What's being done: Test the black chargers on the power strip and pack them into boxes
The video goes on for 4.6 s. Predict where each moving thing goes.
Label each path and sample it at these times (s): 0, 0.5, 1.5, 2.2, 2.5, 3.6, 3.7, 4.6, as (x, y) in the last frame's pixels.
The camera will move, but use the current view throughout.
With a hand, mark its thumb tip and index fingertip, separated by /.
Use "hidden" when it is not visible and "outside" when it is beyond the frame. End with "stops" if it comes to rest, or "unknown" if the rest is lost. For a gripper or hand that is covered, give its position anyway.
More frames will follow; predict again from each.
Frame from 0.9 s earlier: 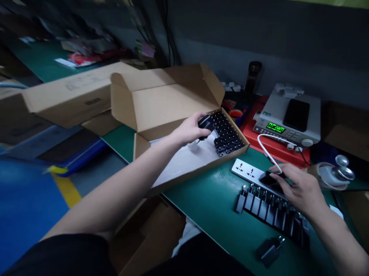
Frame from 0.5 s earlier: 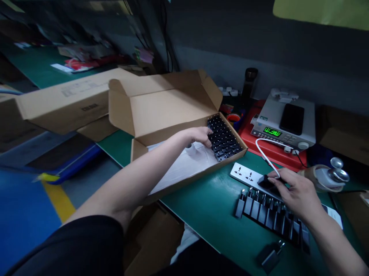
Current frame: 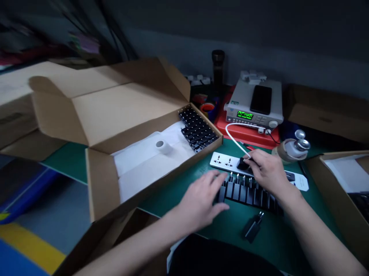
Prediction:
white USB test cable: (229, 134) (240, 134) (233, 140) (233, 142) (233, 141) (288, 139) (285, 139) (281, 127)
pair of black chargers: (225, 192) (218, 195) (219, 160) hidden hidden (224, 160) stops
pair of black chargers: (244, 165) (244, 165) (244, 165) (244, 165) (253, 168) (204, 167) (181, 150) hidden
left hand: (226, 201)/(226, 173) (219, 201)/(222, 190) (214, 160)/(225, 155) (217, 163)/(231, 152) (238, 169)/(244, 162) (210, 180)/(215, 154) (190, 161)/(191, 135) (180, 137)/(185, 122)
right hand: (247, 159)/(244, 160) (263, 162)/(259, 164) (263, 165)/(258, 166) (265, 166)/(259, 168) (265, 167)/(260, 169) (281, 172)/(279, 167) (281, 173)/(278, 167) (272, 170)/(276, 172)

